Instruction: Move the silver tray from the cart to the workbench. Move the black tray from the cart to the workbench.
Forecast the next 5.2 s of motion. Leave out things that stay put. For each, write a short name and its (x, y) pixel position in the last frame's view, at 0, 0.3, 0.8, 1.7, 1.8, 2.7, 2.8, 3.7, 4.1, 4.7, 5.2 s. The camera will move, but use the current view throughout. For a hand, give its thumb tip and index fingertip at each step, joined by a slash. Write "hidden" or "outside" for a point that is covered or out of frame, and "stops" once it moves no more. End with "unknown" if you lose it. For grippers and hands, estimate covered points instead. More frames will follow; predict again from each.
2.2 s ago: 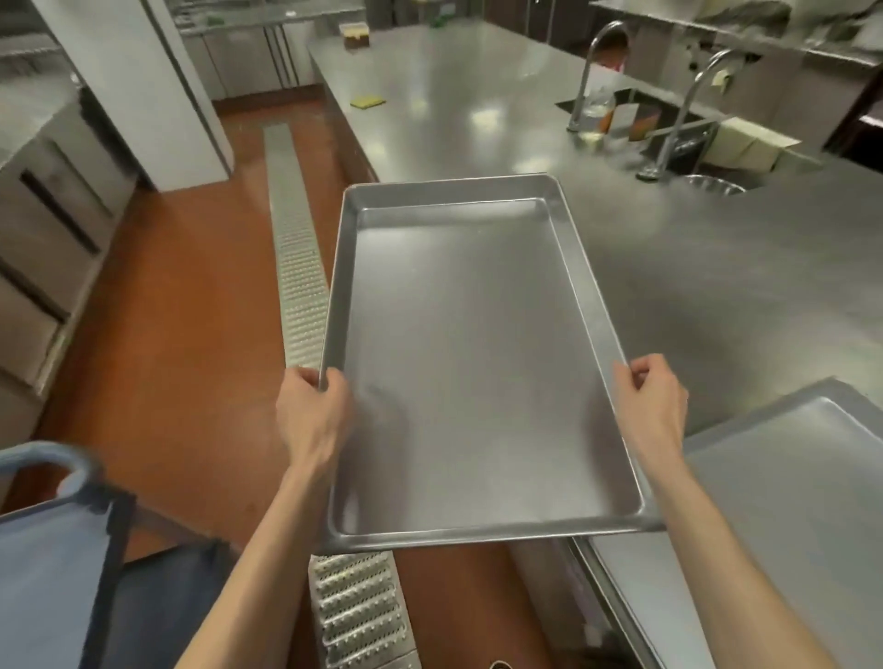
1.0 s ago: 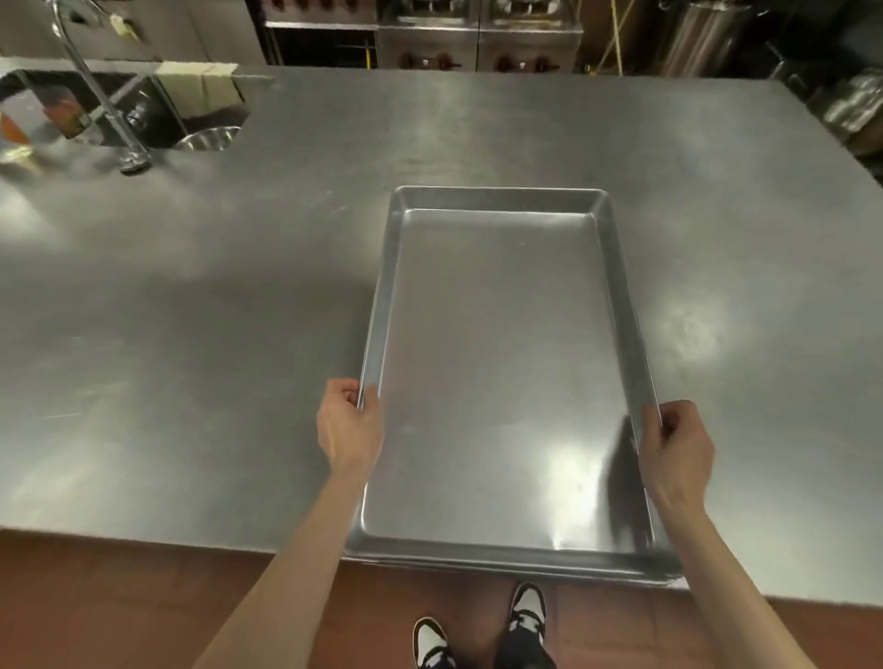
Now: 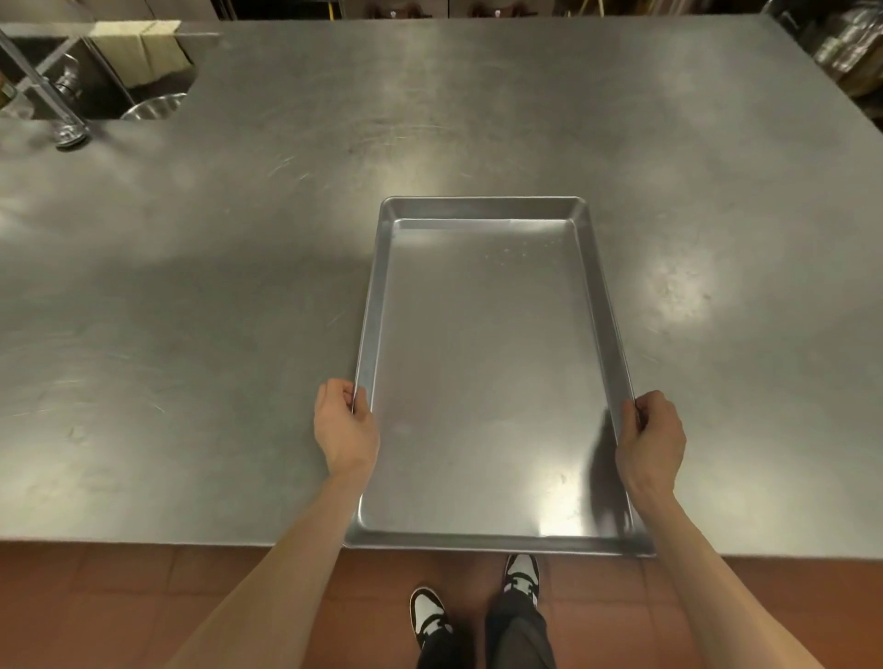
silver metal tray: (490, 361) (489, 364) (490, 365) (515, 377) stops
left hand: (354, 394)/(357, 400) (355, 397)/(359, 403) (358, 394)/(356, 391) (239, 386)/(237, 354) (167, 453)/(162, 407) unknown
right hand: (635, 406)/(635, 423) (634, 409)/(632, 422) (629, 404)/(633, 415) (570, 265)/(547, 235) (524, 261)/(485, 232) unknown

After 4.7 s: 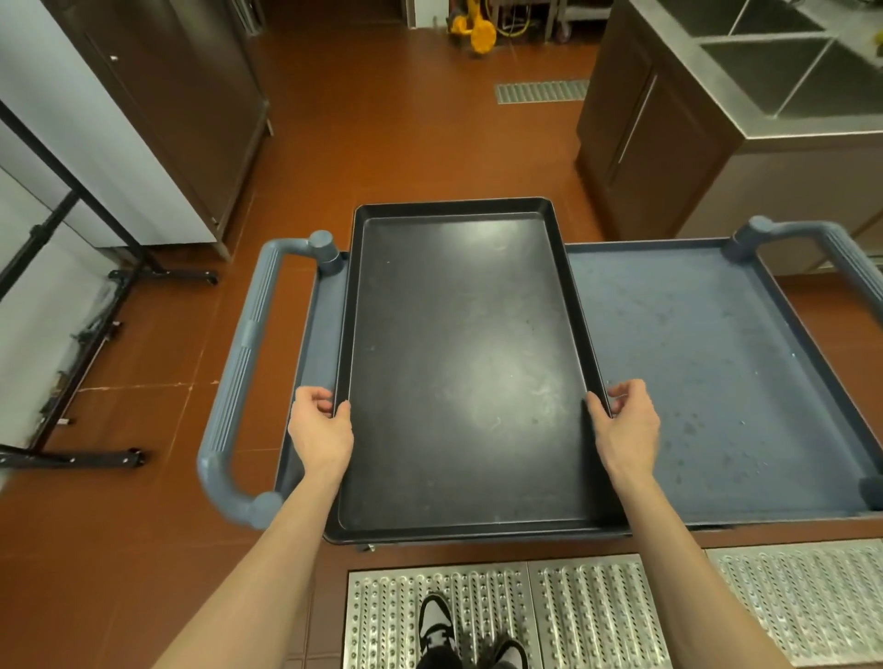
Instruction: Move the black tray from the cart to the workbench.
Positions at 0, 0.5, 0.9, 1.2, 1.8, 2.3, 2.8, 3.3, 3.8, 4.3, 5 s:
black baking tray: (466, 359) (466, 361) (467, 363) (469, 373) (562, 366) outside hidden hidden hidden hidden hidden
left hand: (344, 403)/(330, 397) (339, 402)/(332, 411) (337, 402)/(324, 403) (339, 393)/(334, 406) (401, 331)/(395, 358) (675, 394)/(645, 422) outside unknown
right hand: (594, 396)/(610, 398) (601, 391)/(609, 406) (606, 389)/(609, 401) (617, 393)/(620, 408) (730, 433)/(728, 450) outside unknown

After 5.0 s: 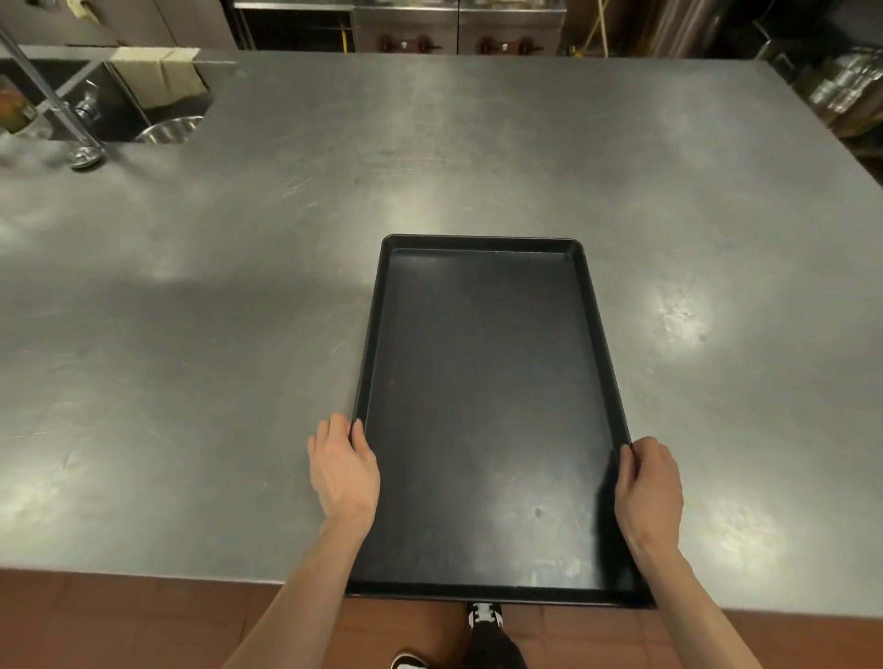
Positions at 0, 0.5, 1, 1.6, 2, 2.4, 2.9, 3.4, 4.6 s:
black baking tray: (490, 403) (488, 402) (489, 405) (511, 424) stops
left hand: (353, 427)/(356, 441) (351, 429)/(351, 436) (354, 419)/(346, 428) (193, 390)/(213, 361) outside unknown
right hand: (632, 451)/(629, 467) (628, 452)/(628, 467) (625, 451)/(629, 457) (531, 306)/(502, 285) (280, 316)/(225, 293) unknown

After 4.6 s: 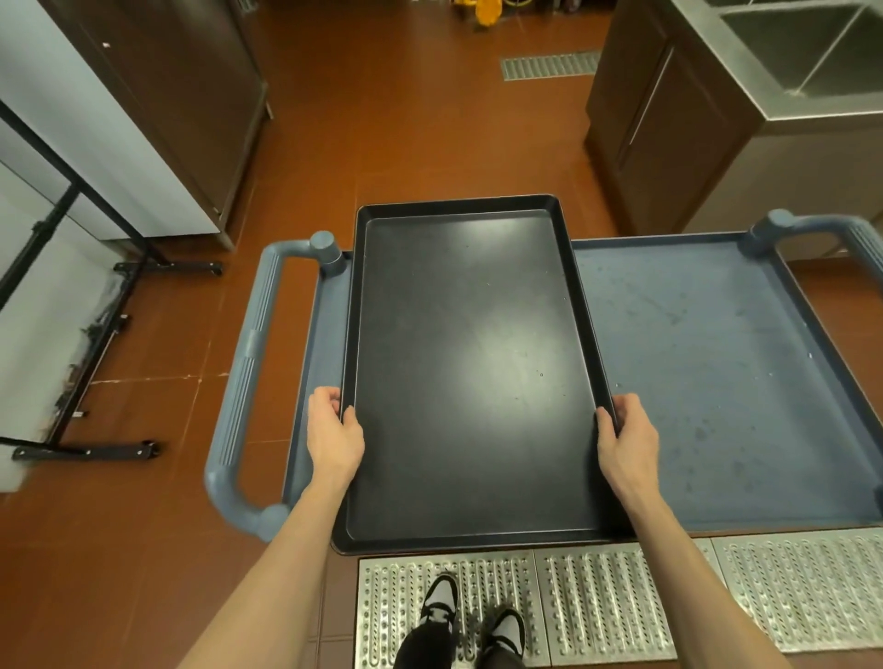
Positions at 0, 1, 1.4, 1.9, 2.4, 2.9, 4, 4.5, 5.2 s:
black baking tray: (472, 361) (665, 388) outside hidden hidden hidden hidden hidden hidden
left hand: (349, 410)/(344, 396) (488, 348)/(491, 331) (730, 455)/(742, 437) outside unknown
right hand: (602, 411)/(604, 414) (854, 556)/(857, 574) outside unknown

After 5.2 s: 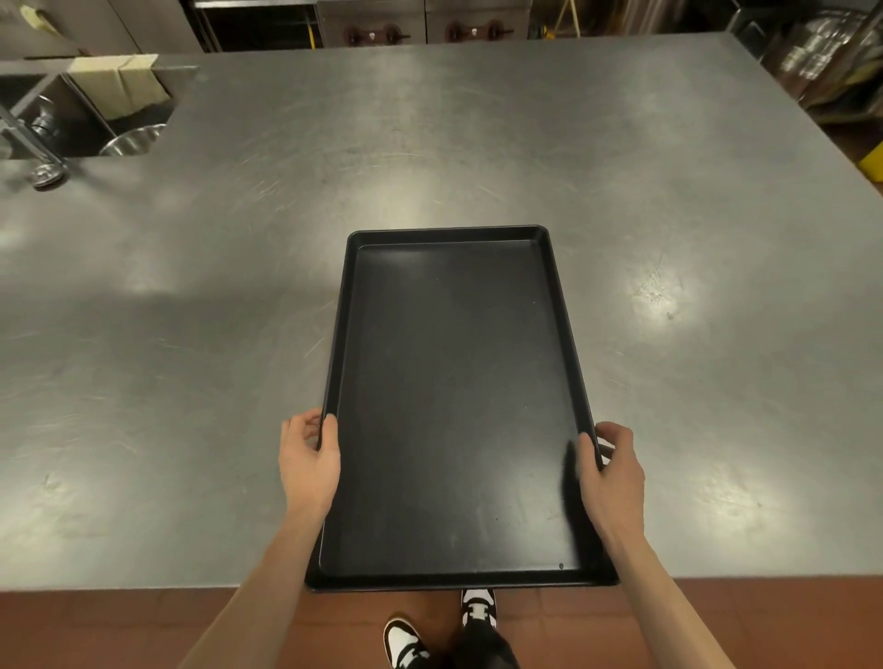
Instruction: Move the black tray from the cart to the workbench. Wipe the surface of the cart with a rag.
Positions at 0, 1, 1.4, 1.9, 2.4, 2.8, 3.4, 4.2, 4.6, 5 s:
black baking tray: (454, 392) (263, 399) hidden hidden hidden hidden hidden hidden hidden hidden
left hand: (327, 420)/(323, 413) outside unknown
right hand: (586, 436)/(594, 425) (41, 262)/outside outside unknown

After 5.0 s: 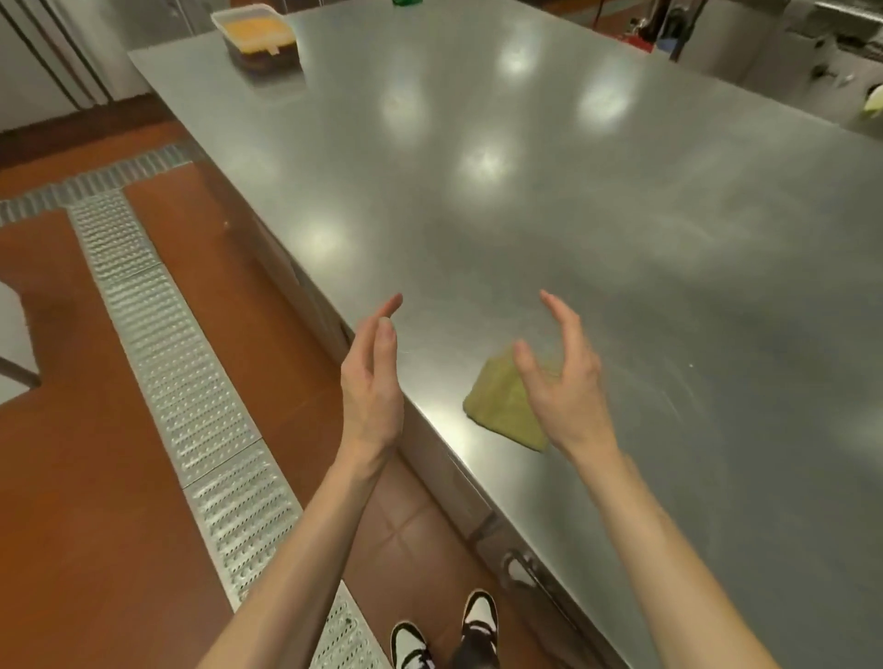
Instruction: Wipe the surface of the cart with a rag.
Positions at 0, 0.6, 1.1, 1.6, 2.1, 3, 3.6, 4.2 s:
yellow-green rag: (510, 397) (517, 386) (519, 379) (509, 349) (309, 376) hidden hidden hidden
left hand: (383, 324)/(397, 296) (394, 340)/(404, 321) (400, 335)/(410, 316) (351, 312)/(362, 285) outside unknown
right hand: (521, 339)/(544, 295) (491, 425)/(504, 387) (552, 359)/(527, 359) (530, 326)/(492, 325) (335, 343)/(285, 334) unknown

